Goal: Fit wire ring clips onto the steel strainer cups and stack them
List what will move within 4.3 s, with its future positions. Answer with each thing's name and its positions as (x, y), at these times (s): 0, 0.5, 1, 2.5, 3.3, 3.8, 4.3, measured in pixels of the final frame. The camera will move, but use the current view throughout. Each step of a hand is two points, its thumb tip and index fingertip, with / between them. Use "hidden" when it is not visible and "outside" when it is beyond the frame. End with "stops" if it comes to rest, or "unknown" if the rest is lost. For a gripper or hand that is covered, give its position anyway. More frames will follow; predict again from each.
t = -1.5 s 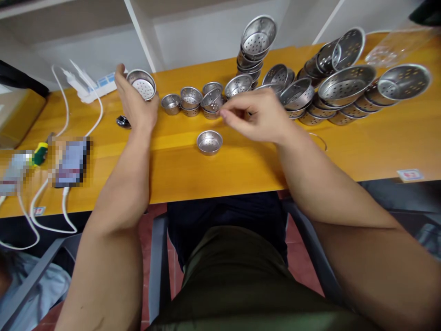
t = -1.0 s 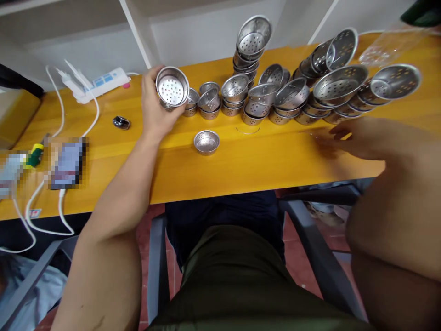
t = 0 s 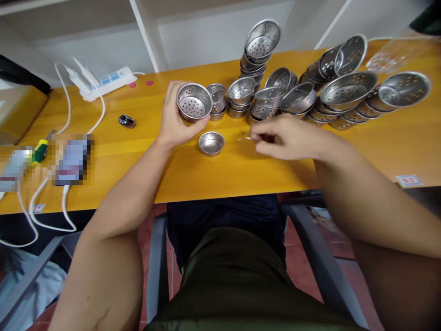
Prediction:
small steel strainer cup: (194, 103) (202, 104) (206, 110) (202, 114) (203, 113) (198, 107) (151, 91)
thin wire ring clip: (246, 137) (227, 89) (216, 101) (209, 115) (210, 116) (201, 109) hidden
left hand: (210, 117)/(195, 88) (219, 122)/(205, 94) (223, 124)/(209, 103) (216, 131)/(207, 105) (216, 131)/(209, 103) (210, 125)/(201, 90) (190, 111)/(176, 85)
right hand: (255, 148)/(266, 145) (212, 98)/(228, 89) (208, 102)/(208, 106) (201, 123)/(215, 116) (199, 125)/(214, 118) (198, 123)/(197, 118) (209, 134)/(208, 130)

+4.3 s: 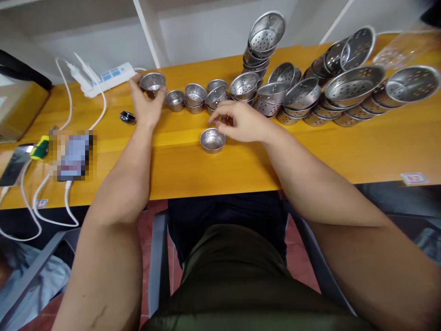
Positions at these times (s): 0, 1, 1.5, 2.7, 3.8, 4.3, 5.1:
small steel strainer cup: (152, 85) (173, 91) stops
small steel strainer cup: (213, 140) (213, 140) (212, 140) (211, 111) (208, 115) (207, 114) (205, 111)
thin wire ring clip: hidden (246, 132) (232, 138) (223, 108) (215, 114) (214, 116) (210, 108)
left hand: (192, 106)/(177, 80) (204, 97)/(203, 85) (208, 158)/(214, 131) (223, 131)/(214, 101) (220, 136)/(215, 107) (220, 136)/(216, 107) (217, 129)/(210, 98)
right hand: (210, 131)/(209, 126) (258, 134)/(251, 136) (237, 137)/(237, 131) (216, 105)/(213, 107) (200, 118)/(215, 119) (196, 123)/(212, 120) (212, 115)/(206, 104)

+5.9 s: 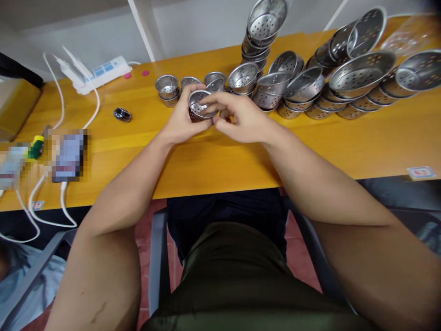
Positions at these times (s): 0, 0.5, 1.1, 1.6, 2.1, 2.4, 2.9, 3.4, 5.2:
small steel strainer cup: (201, 105) (199, 118) (197, 109) (196, 104) (196, 104) (196, 104) (192, 99) (187, 81) (187, 81)
stack of steel strainer cups: (401, 82) (401, 82) (401, 82) (401, 82) (401, 82) (401, 82) (401, 82) (401, 82) (322, 39)
stack of steel strainer cups: (350, 84) (350, 84) (350, 84) (350, 84) (350, 84) (350, 84) (350, 84) (350, 84) (286, 63)
left hand: (218, 120)/(208, 87) (206, 137)/(201, 106) (191, 126)/(184, 105) (187, 117)/(182, 116) (200, 126)/(191, 129) (200, 139)/(192, 136) (202, 126)/(199, 123) (210, 125)/(214, 120) (248, 115)/(254, 103)
right hand: (211, 124)/(196, 107) (207, 112)/(206, 110) (205, 127)/(204, 127) (209, 137)/(204, 136) (209, 135)/(206, 136) (208, 137)/(211, 140) (248, 119)/(249, 118) (340, 124)/outside (301, 95)/(339, 49)

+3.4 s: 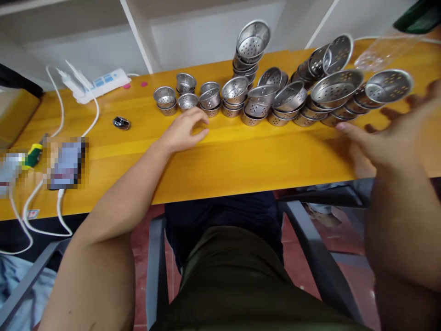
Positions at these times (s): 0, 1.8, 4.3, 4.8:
small steel strainer cup: (165, 97) (165, 97) (197, 104) (199, 119)
stack of steel strainer cups: (372, 95) (302, 59) (299, 64) (299, 64)
stack of steel strainer cups: (329, 97) (272, 78) (267, 82) (267, 82)
left hand: (206, 132)/(210, 128) (241, 124)/(247, 112) (199, 125)/(197, 91) (210, 137)/(203, 108)
right hand: (325, 132)/(407, 78) (289, 105)/(319, 66) (201, 117)/(189, 109) (201, 129)/(196, 131)

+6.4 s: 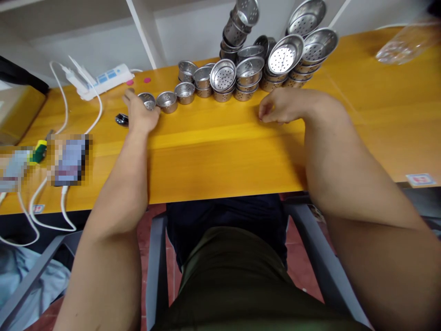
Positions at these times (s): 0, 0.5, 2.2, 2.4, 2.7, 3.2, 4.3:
small steel strainer cup: (146, 102) hidden (154, 114) stops
small steel strainer cup: (167, 101) (169, 101) (140, 98) (146, 102) (147, 103) stops
perforated steel strainer cup: (223, 74) (223, 74) (223, 74) (223, 74) (222, 75) (200, 99) (212, 111)
thin wire ring clip: (260, 116) hidden hidden hidden hidden (281, 116) (281, 116)
left hand: (161, 105)/(133, 90) (185, 122)/(182, 100) (157, 102)/(132, 87) (162, 111)/(138, 95) (178, 108)/(164, 78) (209, 123)/(192, 76) (214, 132)/(216, 89)
right hand: (269, 119)/(263, 123) (244, 109)/(236, 110) (251, 123)/(251, 124) (250, 120)/(248, 117) (230, 103)/(224, 82) (204, 111)/(210, 111) (199, 112)/(218, 113)

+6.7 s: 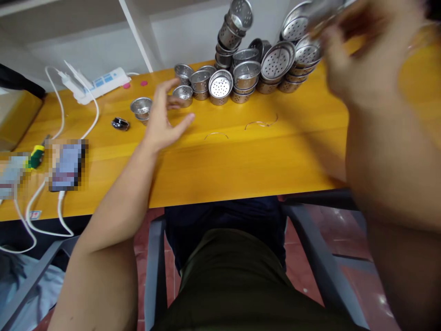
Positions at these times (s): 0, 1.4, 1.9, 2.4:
perforated steel strainer cup: (325, 13) hidden (136, 101) (136, 101)
black car key fob: (121, 124) hidden (88, 103) hidden
right hand: (288, 61)/(286, 61) (232, 118)/(230, 109) (232, 117)/(230, 112) (231, 118)/(229, 114)

